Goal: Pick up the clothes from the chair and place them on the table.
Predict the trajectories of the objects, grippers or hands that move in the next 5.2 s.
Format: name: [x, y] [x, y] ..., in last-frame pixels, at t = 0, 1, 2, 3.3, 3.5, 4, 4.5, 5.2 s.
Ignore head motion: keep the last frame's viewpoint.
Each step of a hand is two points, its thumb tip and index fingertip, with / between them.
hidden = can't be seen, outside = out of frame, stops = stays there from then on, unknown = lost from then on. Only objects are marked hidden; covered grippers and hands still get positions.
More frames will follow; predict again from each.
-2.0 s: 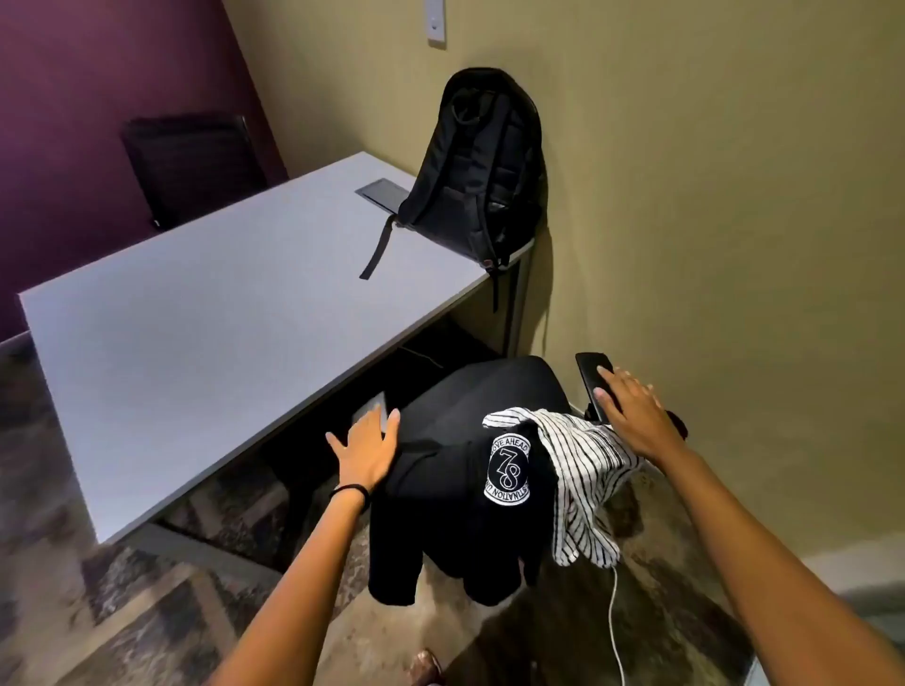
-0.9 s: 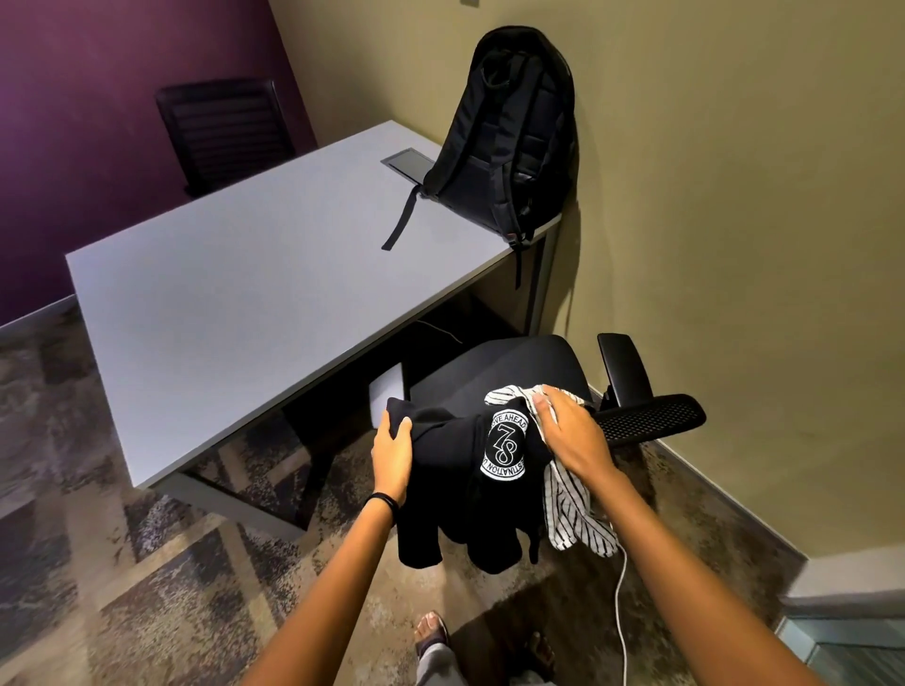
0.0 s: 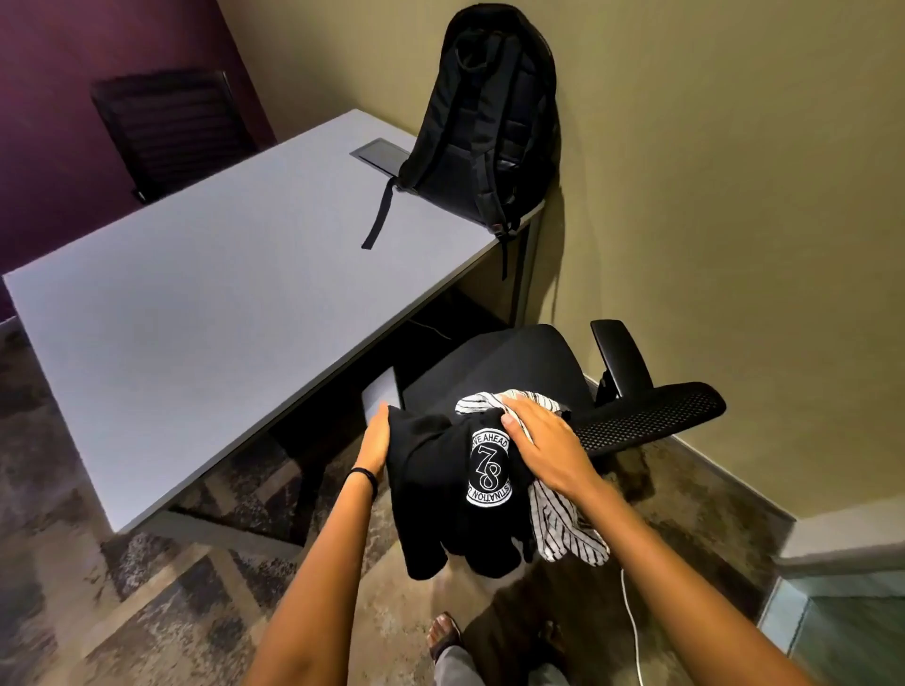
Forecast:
black T-shirt with white logo: [455, 485] [434, 483] [475, 516] [469, 515] [433, 524] [250, 520] [33, 444] outside
black-and-white striped cloth (shorts): [556, 484] [549, 485] [548, 485] [514, 448] [480, 453] [320, 423] [166, 350] [52, 138]
left hand: [392, 402]/[404, 419] [396, 410]/[401, 431] [445, 421]/[443, 399] [457, 434]/[429, 406] [413, 442]/[383, 414] [224, 438]/[189, 405] [9, 352]/outside outside
right hand: [505, 416]/[502, 396] [511, 412]/[513, 402] [507, 402]/[502, 409] [463, 433]/[452, 413] [415, 445]/[401, 424] [238, 438]/[227, 412] [32, 352]/[18, 325] outside

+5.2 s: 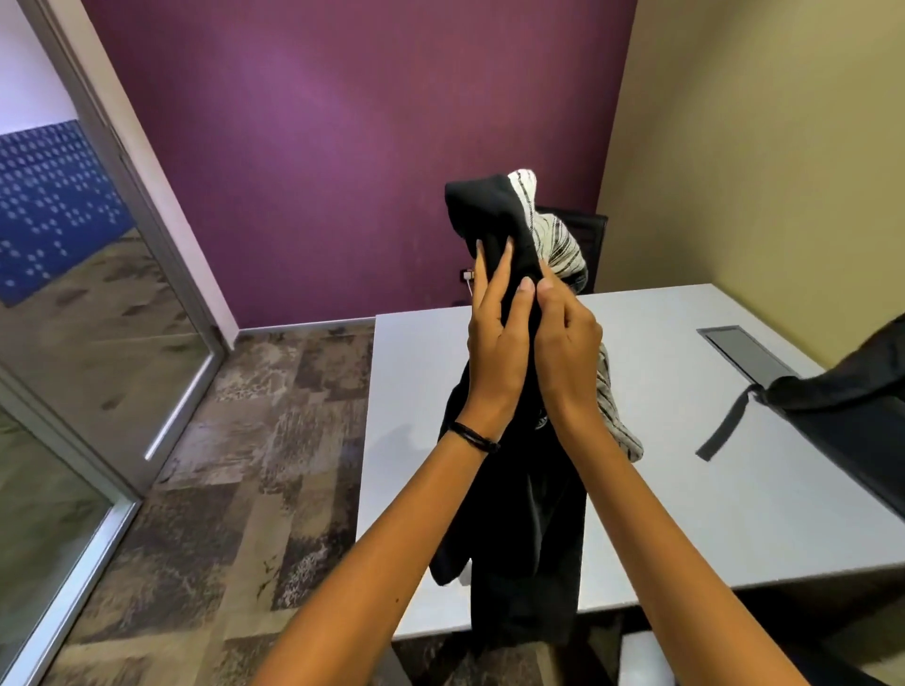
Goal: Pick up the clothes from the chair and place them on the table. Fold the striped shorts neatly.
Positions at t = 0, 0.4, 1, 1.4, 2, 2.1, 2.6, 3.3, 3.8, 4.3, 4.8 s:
black T-shirt with white logo: [512, 410] [528, 275] [497, 255] [480, 342] [467, 353] [467, 355] [462, 350] [453, 344] stops
black-and-white striped cloth (shorts): [577, 311] [574, 213] [532, 248] [525, 335] [525, 335] [525, 335] [525, 335] [516, 325] [512, 325] [507, 324] [493, 338]
left hand: [524, 275]/[508, 234] [544, 176]/[531, 144] [509, 225]/[499, 202] [468, 301]/[457, 286] [490, 411]/[492, 365] [488, 407]/[495, 365] [476, 403]/[483, 362] [455, 385]/[467, 350] [484, 359]/[488, 352] [484, 333]/[502, 340] [488, 321]/[489, 312]
right hand: [543, 282]/[531, 253] [556, 181]/[551, 159] [513, 223]/[516, 206] [507, 293]/[502, 290] [500, 393]/[502, 365] [500, 396]/[503, 367] [493, 385]/[491, 361] [511, 355]/[510, 345] [525, 353]/[517, 349] [504, 354]/[493, 349] [529, 340]/[515, 333]

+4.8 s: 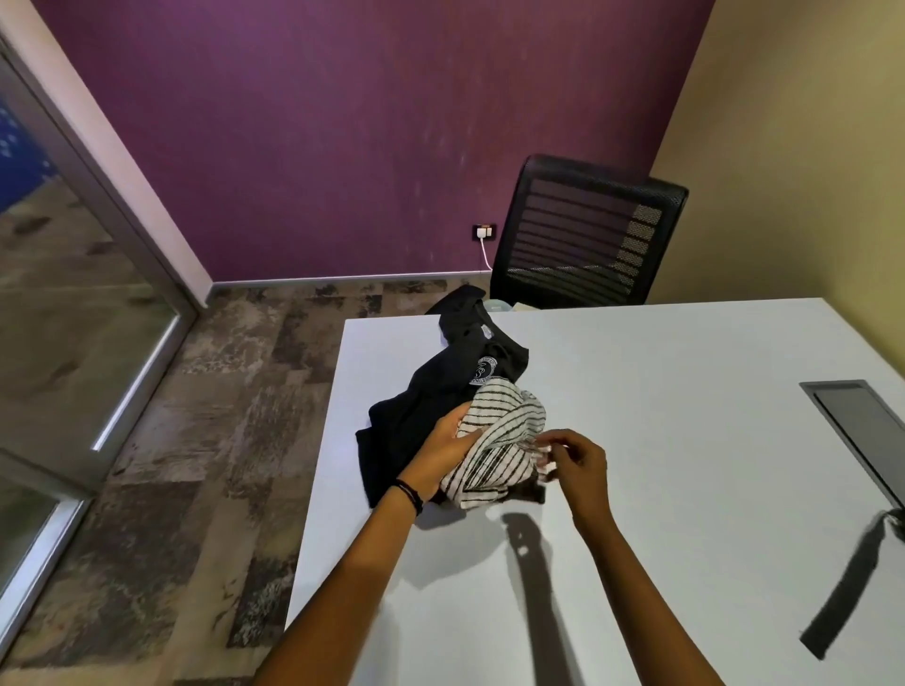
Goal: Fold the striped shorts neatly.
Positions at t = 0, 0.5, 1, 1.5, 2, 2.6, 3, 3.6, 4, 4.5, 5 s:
black-and-white striped cloth (shorts): [498, 441] [492, 503] [476, 554] [524, 616] [499, 646] [497, 629] [468, 534] [625, 570] [619, 562] [621, 465] [638, 535]
left hand: [490, 424]/[493, 402] [468, 492]/[484, 461] [432, 539]/[451, 487] [515, 507]/[512, 423] [516, 519]/[526, 465] [459, 511]/[465, 509] [451, 480]/[397, 478] [383, 471]/[360, 493] [397, 384]/[409, 388] [427, 342]/[430, 330] [392, 510]/[409, 510]
right hand: [557, 452]/[535, 442] [583, 481]/[548, 489] [575, 470]/[575, 458] [530, 476]/[526, 452] [547, 487]/[541, 473] [664, 514]/[670, 497] [716, 523]/[720, 530] outside outside outside outside

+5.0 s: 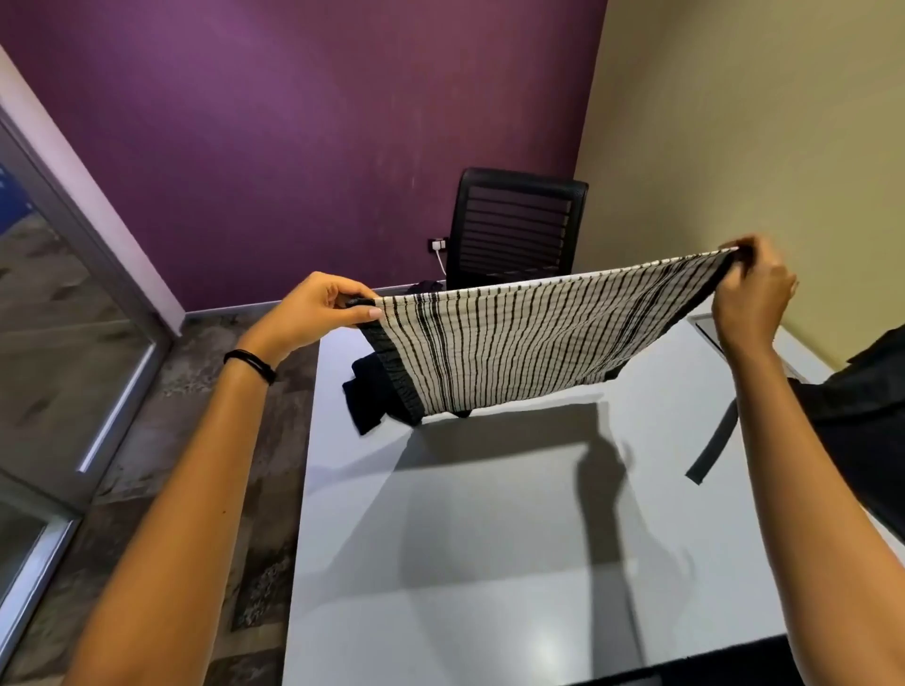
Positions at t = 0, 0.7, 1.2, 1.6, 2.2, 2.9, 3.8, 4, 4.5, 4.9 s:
black-and-white striped cloth (shorts): [526, 339] [552, 548] [545, 562] [546, 547] [543, 515] [538, 512] [536, 511] [536, 511] [536, 515] [534, 529]
left hand: [379, 315]/[388, 308] [397, 576]/[403, 560] [405, 573]/[410, 578] [413, 504]/[414, 509] [410, 464]/[414, 473] [417, 452]/[416, 465] [421, 514]/[414, 514] [414, 546]/[409, 549] [408, 569]/[401, 581] [402, 580]/[396, 582]
right hand: [747, 267]/[729, 247] [746, 504]/[730, 515] [733, 567]/[721, 581] [701, 515]/[683, 505] [661, 449]/[653, 447] [643, 448]/[637, 446] [648, 489]/[650, 484] [659, 516]/[657, 515] [680, 570]/[676, 577] [686, 591]/[687, 586]

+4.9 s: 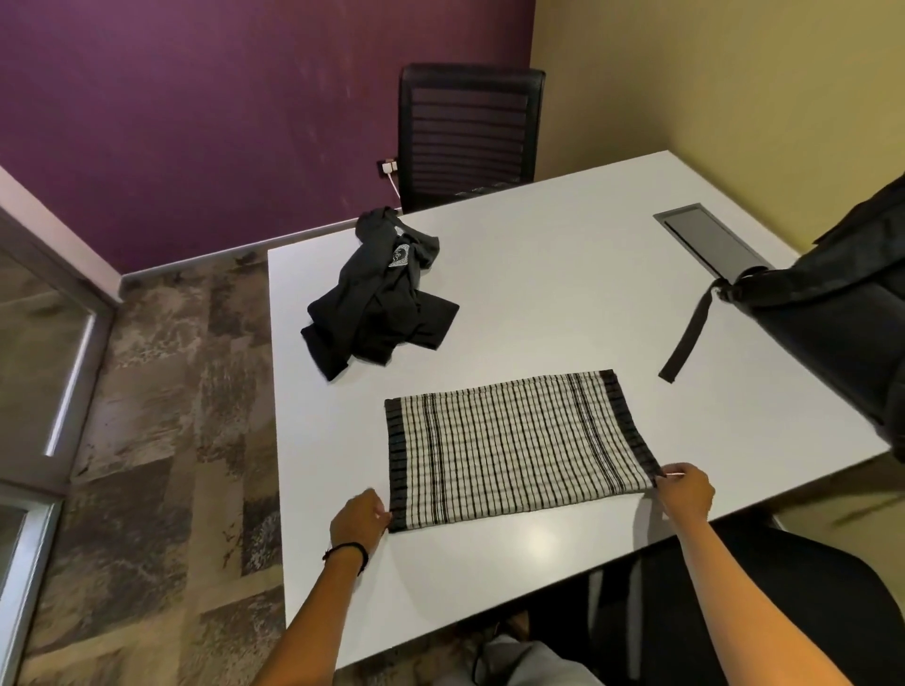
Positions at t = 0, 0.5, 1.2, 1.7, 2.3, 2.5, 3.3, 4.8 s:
black-and-white striped cloth (shorts): [515, 448] [510, 449] [488, 448] [465, 442] [452, 446] [453, 448] [451, 454] [451, 432]
left hand: [389, 514]/[384, 517] [514, 538]/[520, 488] [504, 405]/[512, 417] [455, 379]/[458, 388] [406, 400]/[400, 402] [401, 404]/[395, 407] [445, 479]/[437, 436] [410, 456]/[407, 455]
right hand: [662, 483]/[663, 477] [651, 477]/[653, 473] [584, 409]/[582, 404] [464, 452]/[458, 444] [421, 479]/[416, 471] [417, 486]/[409, 476] [481, 518]/[480, 490] [507, 468]/[500, 451]

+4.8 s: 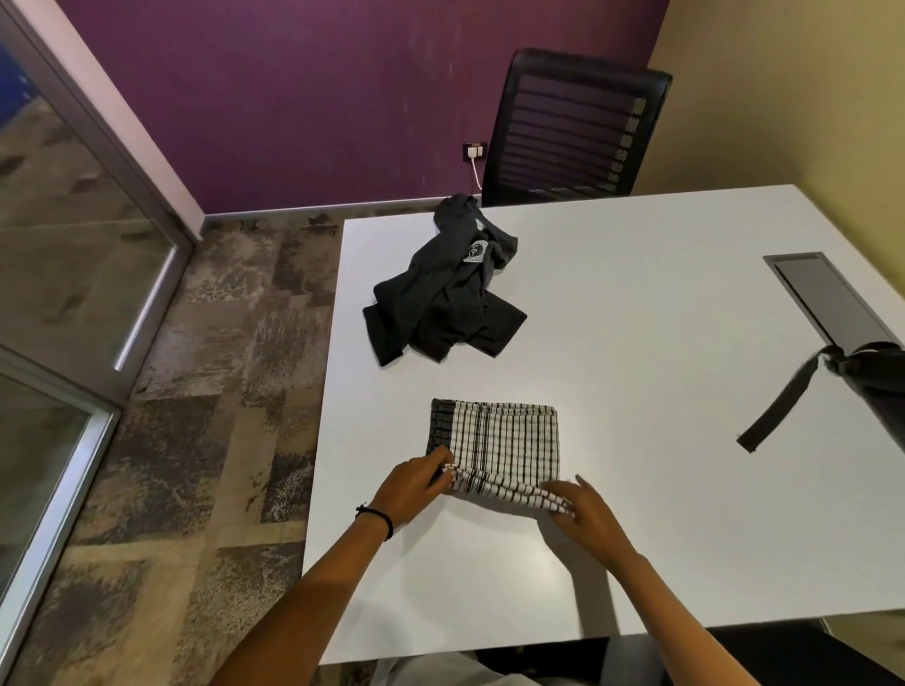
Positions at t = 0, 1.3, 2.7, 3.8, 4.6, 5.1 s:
black-and-white striped cloth (shorts): [498, 453] [496, 414] [497, 423] [493, 434] [495, 433] [500, 429]
left hand: [451, 468]/[449, 466] [439, 421]/[434, 389] [480, 444]/[469, 401] [458, 457]/[451, 426] [441, 439]/[422, 418] [453, 423]/[448, 419]
right hand: [550, 506]/[544, 484] [549, 392]/[549, 395] [502, 428]/[498, 405] [515, 437]/[527, 413] [473, 437]/[486, 403] [469, 425]/[483, 399]

